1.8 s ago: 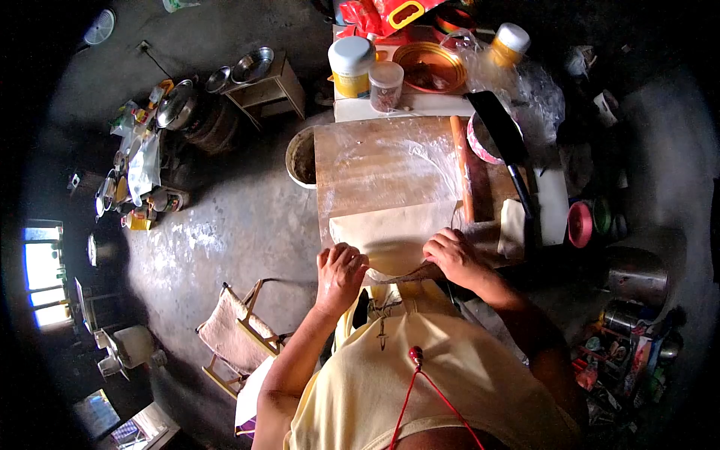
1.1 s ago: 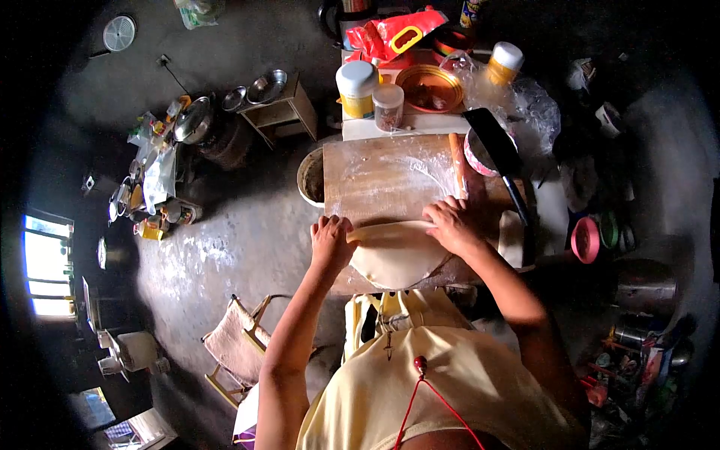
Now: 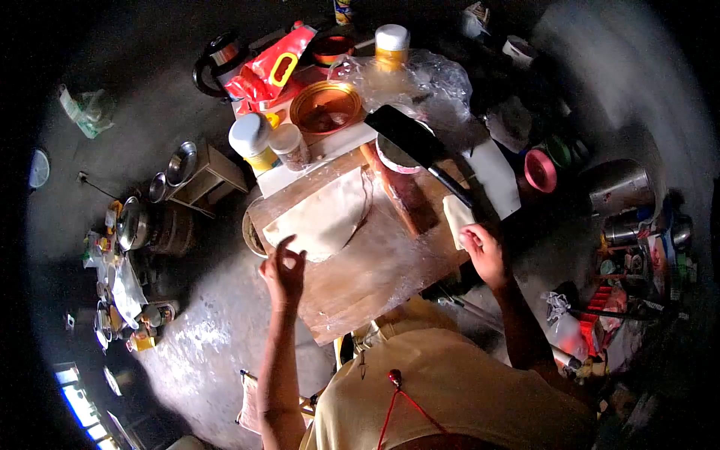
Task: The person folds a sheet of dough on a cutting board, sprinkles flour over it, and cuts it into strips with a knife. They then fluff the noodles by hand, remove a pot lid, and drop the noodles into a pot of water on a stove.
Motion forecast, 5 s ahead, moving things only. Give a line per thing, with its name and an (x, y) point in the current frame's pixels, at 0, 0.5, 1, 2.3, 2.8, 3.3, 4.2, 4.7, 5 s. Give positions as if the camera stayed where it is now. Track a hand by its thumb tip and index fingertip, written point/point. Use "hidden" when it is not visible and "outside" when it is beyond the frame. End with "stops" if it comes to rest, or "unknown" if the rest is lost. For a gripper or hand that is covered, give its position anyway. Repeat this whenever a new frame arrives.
round creased dough sheet: (457, 219) (459, 220) (405, 273) (347, 282) (344, 274) (340, 275) (329, 274) (331, 275) (323, 281)
left hand: (303, 257)/(295, 240) (375, 288)/(375, 272) (361, 315)/(358, 301) (332, 298)/(325, 284) (354, 305)/(342, 290) (355, 306)/(330, 288) (297, 260)/(292, 259) (299, 265)/(297, 263) (282, 275)/(285, 274)
right hand: (461, 240)/(463, 228) (458, 222)/(468, 213) (408, 279)/(415, 261) (374, 277)/(361, 266) (380, 285)/(369, 276) (351, 283)/(344, 280) (342, 291)/(332, 280) (354, 293)/(350, 287) (363, 296)/(358, 288)

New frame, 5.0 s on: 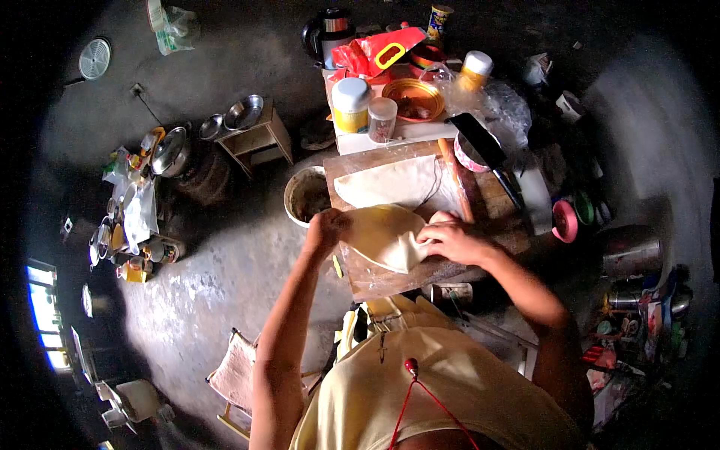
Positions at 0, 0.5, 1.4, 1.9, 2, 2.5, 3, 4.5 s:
round creased dough sheet: (386, 236) (403, 249) stops
left hand: (346, 222)/(347, 223) (350, 263)/(346, 259) (402, 281)/(407, 274) (397, 247)/(396, 245) (391, 243)/(389, 240) (386, 224)/(383, 221) (359, 190)/(351, 170) (346, 182)/(341, 175)
right hand: (426, 253)/(424, 245) (461, 239)/(457, 231) (465, 273)/(465, 268) (440, 244)/(443, 240) (443, 231)/(443, 229) (431, 215)/(430, 210) (421, 167)/(415, 151) (435, 157)/(434, 151)

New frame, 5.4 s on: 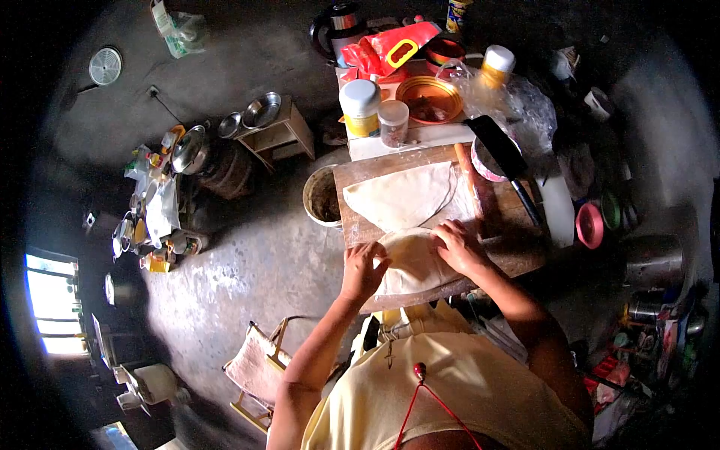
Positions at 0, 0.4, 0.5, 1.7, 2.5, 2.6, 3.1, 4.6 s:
thin folded dough sheet: (402, 196) (402, 196) (402, 196) (402, 196) (400, 198) (397, 201) (418, 200) (397, 176)
left hand: (387, 261)/(382, 256) (387, 285)/(385, 281) (384, 289)/(382, 283) (381, 262)/(378, 255) (374, 214)/(366, 188) (371, 204)/(365, 176) (384, 182)/(377, 176) (363, 179)/(359, 176)
right hand: (440, 247)/(436, 237) (440, 258)/(430, 253) (440, 264)/(435, 260) (432, 247)/(433, 243) (427, 183)/(428, 174) (425, 185)/(425, 178) (449, 186)/(449, 182) (431, 161)/(434, 152)

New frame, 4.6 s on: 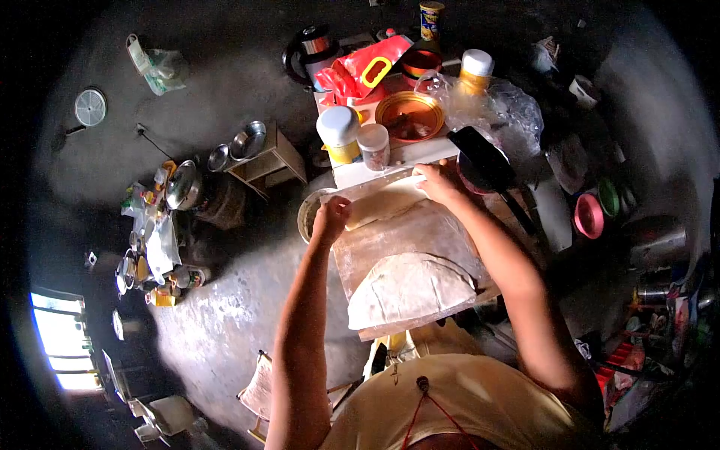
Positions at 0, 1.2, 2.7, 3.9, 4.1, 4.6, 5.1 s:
thin folded dough sheet: (382, 202) (387, 225) stops
dark cleaver knife: (487, 164) (487, 164) (489, 166) (479, 213) stops
left hand: (350, 208)/(346, 205) (342, 230)/(337, 226) (389, 283)/(382, 279) (389, 308)/(385, 298) (393, 314)/(386, 302) (424, 299)/(410, 281) (424, 292)/(412, 279)
right hand: (417, 182)/(418, 172) (435, 192)/(436, 184) (509, 211)/(518, 198) (458, 285)/(451, 275) (448, 286)/(439, 277) (449, 281)/(434, 276) (433, 272)/(434, 268)

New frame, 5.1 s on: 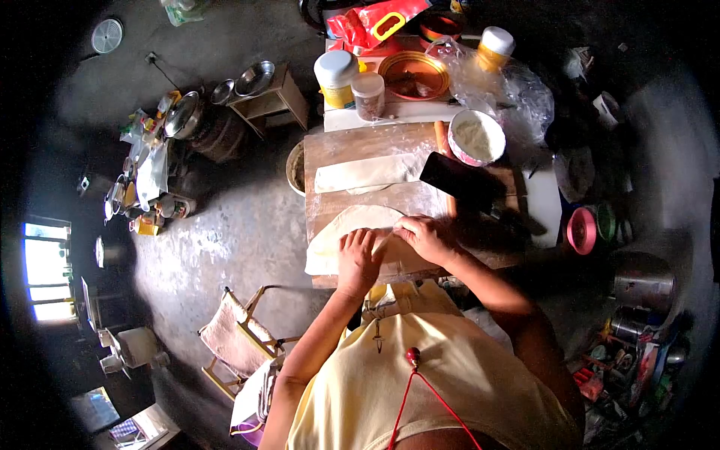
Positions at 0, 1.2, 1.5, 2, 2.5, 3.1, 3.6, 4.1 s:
round creased dough sheet: (374, 236) (365, 241) (366, 237) (362, 212) (366, 211) (372, 218) (381, 221) (370, 221)
left hand: (385, 249)/(375, 233) (369, 277)/(375, 267) (361, 282)/(367, 273) (349, 277)/(352, 266) (330, 225)/(322, 224) (312, 246)/(305, 237) (313, 255)/(308, 244) (325, 206)/(318, 201)
right hand: (398, 231)/(401, 227) (379, 227)/(382, 212) (358, 206)/(362, 201) (382, 205)/(380, 192) (384, 218)/(396, 211) (421, 232)/(433, 228) (433, 240)/(441, 242) (387, 190)/(392, 173)

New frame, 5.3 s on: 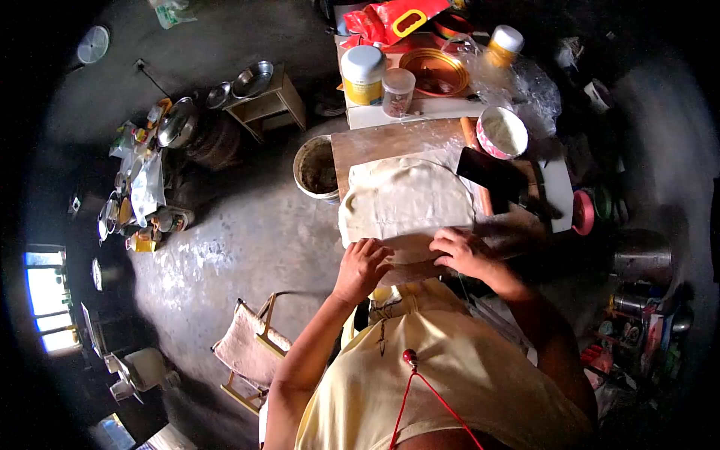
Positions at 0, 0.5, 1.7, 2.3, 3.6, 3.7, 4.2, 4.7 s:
thin folded dough sheet: (377, 165) (377, 165) (377, 165) (377, 165) (394, 143) (398, 141) (395, 147) (395, 147)
dark cleaver knife: (496, 174) (496, 174) (496, 174) (496, 174) (496, 174) (496, 174) (506, 176) (532, 196)
left hand: (391, 266)/(390, 252) (402, 267)/(401, 251) (402, 289)/(404, 279) (409, 279)/(417, 256) (350, 144)/(345, 143) (347, 143)/(342, 142) (373, 184)/(377, 172) (347, 248)/(345, 234)
right hand: (436, 261)/(435, 249) (439, 254)/(435, 247) (449, 274)/(448, 269) (504, 202)/(505, 196) (435, 130)/(434, 123) (445, 124)/(444, 118) (531, 213)/(538, 200) (551, 234)/(556, 226)

